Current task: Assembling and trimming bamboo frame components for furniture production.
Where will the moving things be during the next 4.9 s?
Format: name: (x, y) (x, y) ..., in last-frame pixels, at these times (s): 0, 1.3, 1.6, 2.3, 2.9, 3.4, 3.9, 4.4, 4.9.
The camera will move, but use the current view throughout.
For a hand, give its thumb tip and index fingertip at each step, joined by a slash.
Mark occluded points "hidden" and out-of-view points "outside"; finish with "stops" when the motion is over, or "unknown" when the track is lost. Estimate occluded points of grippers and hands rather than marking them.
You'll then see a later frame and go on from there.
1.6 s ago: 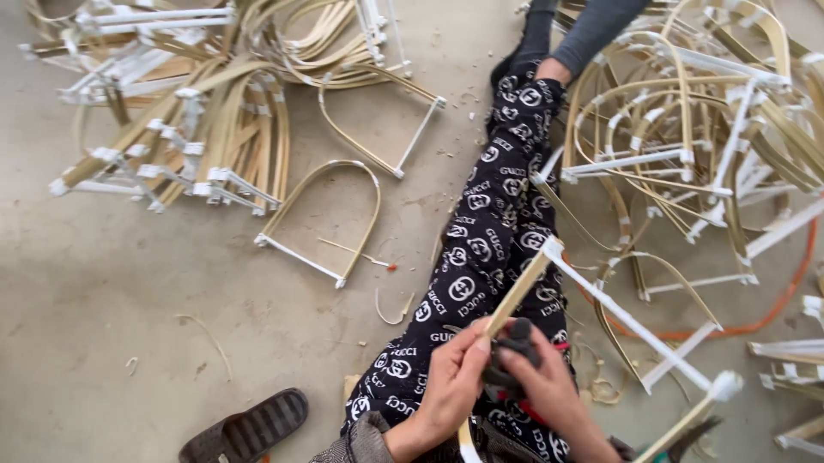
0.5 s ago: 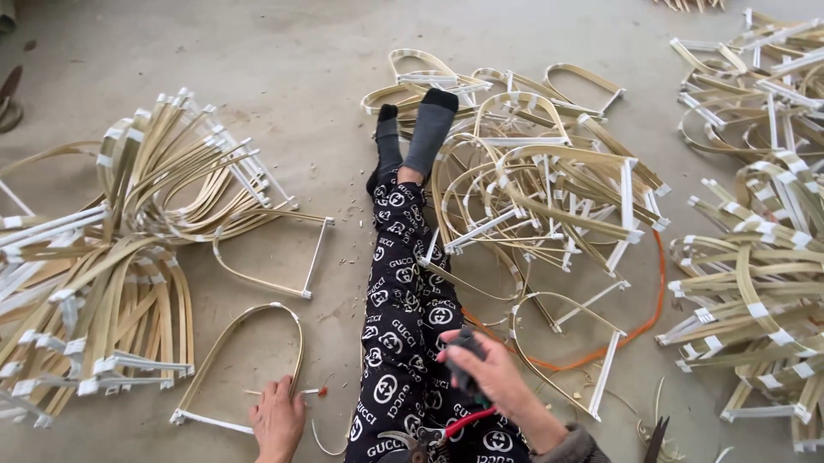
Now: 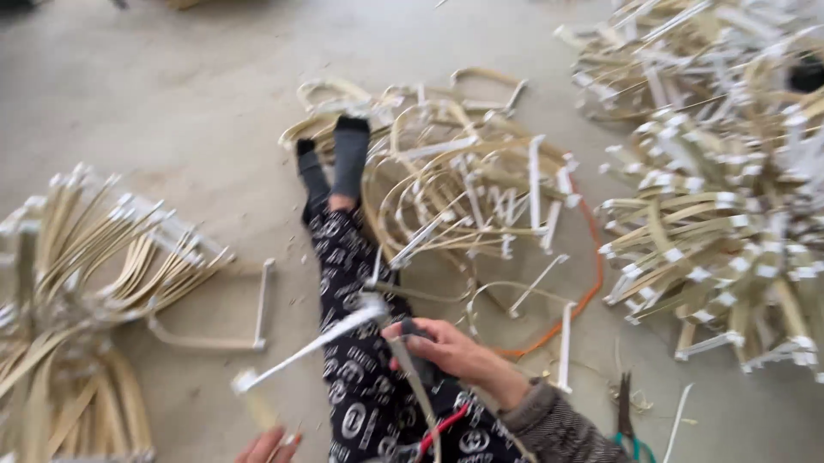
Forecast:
U-shaped bamboo frame with white crossbar: (341, 405) (324, 399) (322, 429) outside outside outside outside outside outside
dark grey cloth: (415, 347) (456, 411) (423, 462) (373, 366) (388, 376) stops
red-handled pruning shears: (431, 440) (431, 440) (431, 440) (431, 440) (463, 362) (416, 435) outside (413, 456) (401, 384)
left hand: (282, 458)/(292, 439) (263, 424)/(244, 387) (261, 421)/(244, 385) (295, 455)/(296, 419) outside/(360, 445) (362, 460)/(378, 440) outside/(390, 454) outside/(391, 454) outside/(231, 462)
right hand: (409, 338)/(387, 336) (424, 436)/(412, 401) outside (401, 444)/(367, 387) (437, 382)/(436, 343) (430, 447)/(401, 393) outside/(394, 423) (420, 462)/(408, 433) (393, 432)/(376, 405)

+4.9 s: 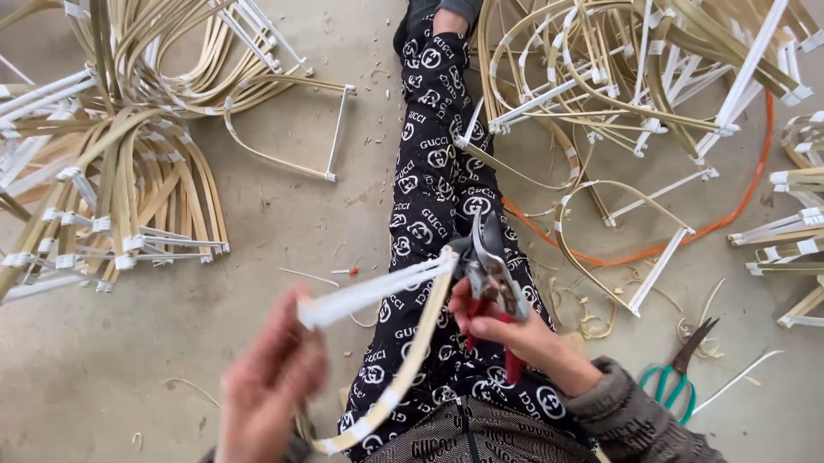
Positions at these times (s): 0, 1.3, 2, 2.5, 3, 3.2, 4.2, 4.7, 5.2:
U-shaped bamboo frame with white crossbar: (371, 350) (446, 402) (444, 422) (443, 417) (384, 305) (521, 130) outside stops
U-shaped bamboo frame with white crossbar: (287, 125) (287, 125) (287, 125) (287, 125) (287, 125) (287, 125) (298, 278) (376, 301) (354, 369)
red-handled pruning shears: (492, 283) (586, 281) (488, 361) (486, 343) stops
left hand: (320, 362)/(309, 307) (437, 336)/(453, 324) (444, 361)/(461, 339) (440, 359)/(459, 340) (309, 266)/(313, 242) (317, 206)/(307, 190) (288, 278)/(305, 252) (288, 279)/(286, 231) (318, 265)/(327, 240)
right hand: (472, 328)/(458, 294) (531, 302)/(538, 276) (506, 379)/(481, 318) (493, 347)/(489, 324) (448, 353)/(439, 317) (569, 221)/(564, 179) (446, 263)/(435, 232) (468, 295)/(459, 266) (440, 409)/(426, 363)

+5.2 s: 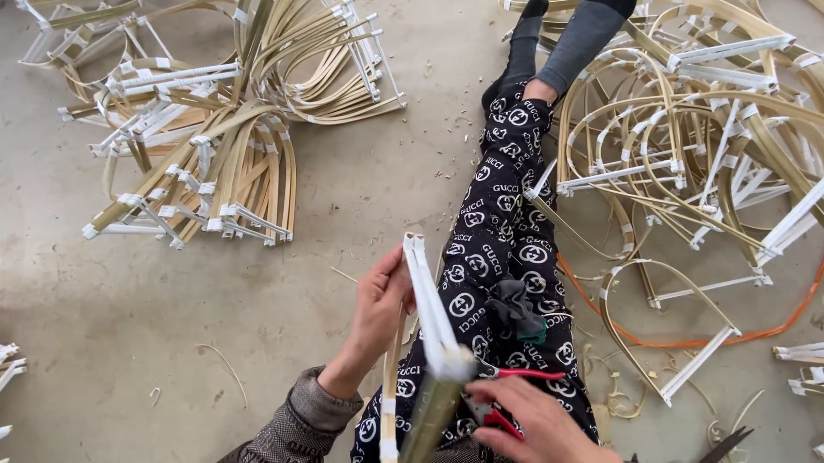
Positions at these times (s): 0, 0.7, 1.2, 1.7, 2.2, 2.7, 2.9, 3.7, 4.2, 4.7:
U-shaped bamboo frame with white crossbar: (422, 367) (506, 406) (580, 371) (482, 284) (555, 338) (545, 365) (549, 375) (553, 434) (600, 443) (555, 450)
wooden-handled knife: outside outside outside outside outside outside outside (540, 458) outside outside
left hand: (407, 264)/(418, 246) (499, 314)/(514, 283) (494, 377)/(506, 363) (479, 360)/(491, 354) (502, 375)/(519, 371) (501, 393)/(517, 397) (502, 397)/(520, 400) (472, 416)/(485, 411) (496, 421)/(513, 418) (452, 455)/(471, 444)
right hand: (482, 437)/(477, 387) (485, 376)/(478, 366) (727, 413)/(723, 399) outside (607, 410)/(589, 368) (521, 418)/(507, 392) (519, 429)/(505, 405) (514, 427)/(503, 380) (508, 438)/(495, 403) (494, 453)/(480, 435)

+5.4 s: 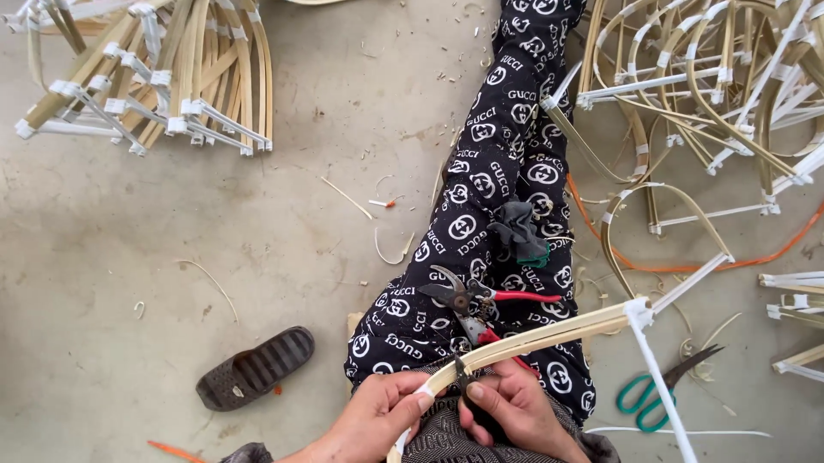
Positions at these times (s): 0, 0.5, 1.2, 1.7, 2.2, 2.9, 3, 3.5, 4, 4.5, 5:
U-shaped bamboo frame with white crossbar: (541, 392) (540, 412) (561, 402) (508, 403) (481, 407) (465, 376) (454, 348) (387, 267) (448, 220) (478, 285) (393, 343)
wooden-handled knife: (483, 412) (475, 424) (483, 423) (498, 403) (518, 393) (497, 344) (519, 343) (587, 276) (609, 404) (568, 360) (573, 394)
left hand: (430, 400)/(451, 390) (414, 417)/(436, 405) (455, 402)/(470, 410) (401, 427)/(418, 428) (430, 401)/(455, 381) (439, 354)/(461, 347) (436, 341)/(451, 347) (455, 278)/(474, 275) (418, 251)/(399, 200) (409, 225)/(448, 195) (414, 233)/(405, 245)
right hand: (477, 391)/(464, 362) (470, 406)/(453, 374) (472, 406)/(461, 376) (491, 387)/(481, 342) (511, 366)/(500, 346) (492, 366)/(500, 317) (495, 350)/(500, 300) (559, 270)/(578, 224) (589, 318)/(574, 271) (535, 287)/(498, 262) (528, 317)/(494, 288)

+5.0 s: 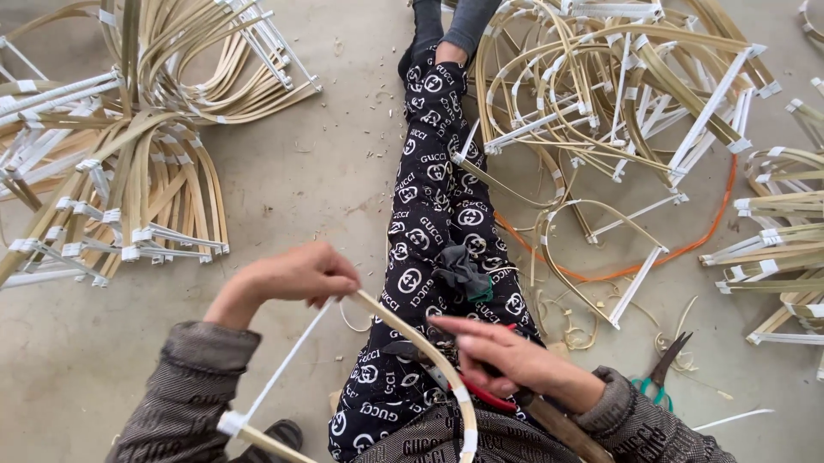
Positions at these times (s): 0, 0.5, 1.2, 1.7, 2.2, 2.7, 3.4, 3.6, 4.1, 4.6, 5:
U-shaped bamboo frame with white crossbar: (354, 392) (436, 295) (496, 366) (493, 372) (538, 385) (545, 374) (477, 393) (490, 386) (505, 396) (457, 433) (431, 412)
wooden-handled knife: (525, 399) (522, 396) (499, 436) (476, 396) (455, 429) (453, 428) (505, 383) (493, 387) (465, 435) (465, 420) (466, 421)
left hand: (353, 286)/(350, 299) (377, 312)/(397, 294) (421, 331)/(439, 326) (398, 351)/(415, 349) (399, 363)/(414, 361) (406, 359)/(421, 360) (372, 396)/(397, 390) (396, 390)/(419, 382) (400, 406)/(423, 401) outside/(372, 458) (411, 400)/(432, 385)
right hand: (469, 336)/(438, 318) (479, 350)/(458, 320) (445, 393)/(434, 343) (462, 378)/(453, 343) (442, 411)/(429, 378) (439, 412)/(428, 364) (492, 351)/(482, 320) (476, 366)/(462, 327) (443, 406)/(432, 391) (452, 390)/(443, 381) (432, 386)/(422, 358)

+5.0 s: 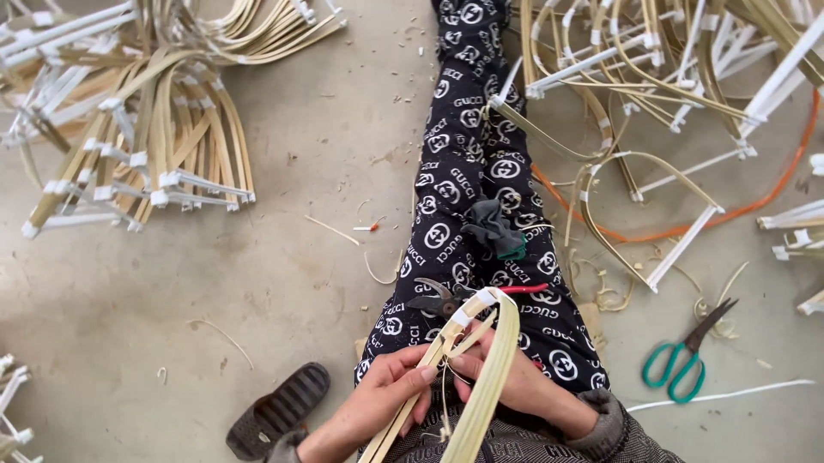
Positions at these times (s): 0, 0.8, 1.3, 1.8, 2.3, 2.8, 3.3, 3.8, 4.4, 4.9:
U-shaped bamboo frame with white crossbar: (451, 386) (433, 392) (416, 363) (351, 312) (453, 354) (437, 353) (459, 372) (430, 386) (442, 380) (435, 383)
wooden-handled knife: (487, 396) hidden hidden (539, 269) (582, 396) (556, 401) (534, 401) (524, 428) (498, 395) (494, 398)
left hand: (430, 374)/(452, 359) (413, 402)/(427, 377) (414, 370)/(428, 361) (443, 327)/(469, 307) (448, 345)/(468, 335) (445, 326)/(460, 317) (458, 323)/(475, 323) (430, 363)/(448, 357) (434, 355)/(448, 346) (431, 355)/(446, 346)
right hand: (453, 360)/(443, 330) (462, 375)/(452, 379) (473, 366)/(480, 315) (520, 276)/(521, 239) (535, 314)/(507, 290) (497, 322)/(474, 317) (480, 345)/(465, 306) (460, 368)/(443, 364) (463, 366)/(446, 338) (460, 365)/(446, 337)

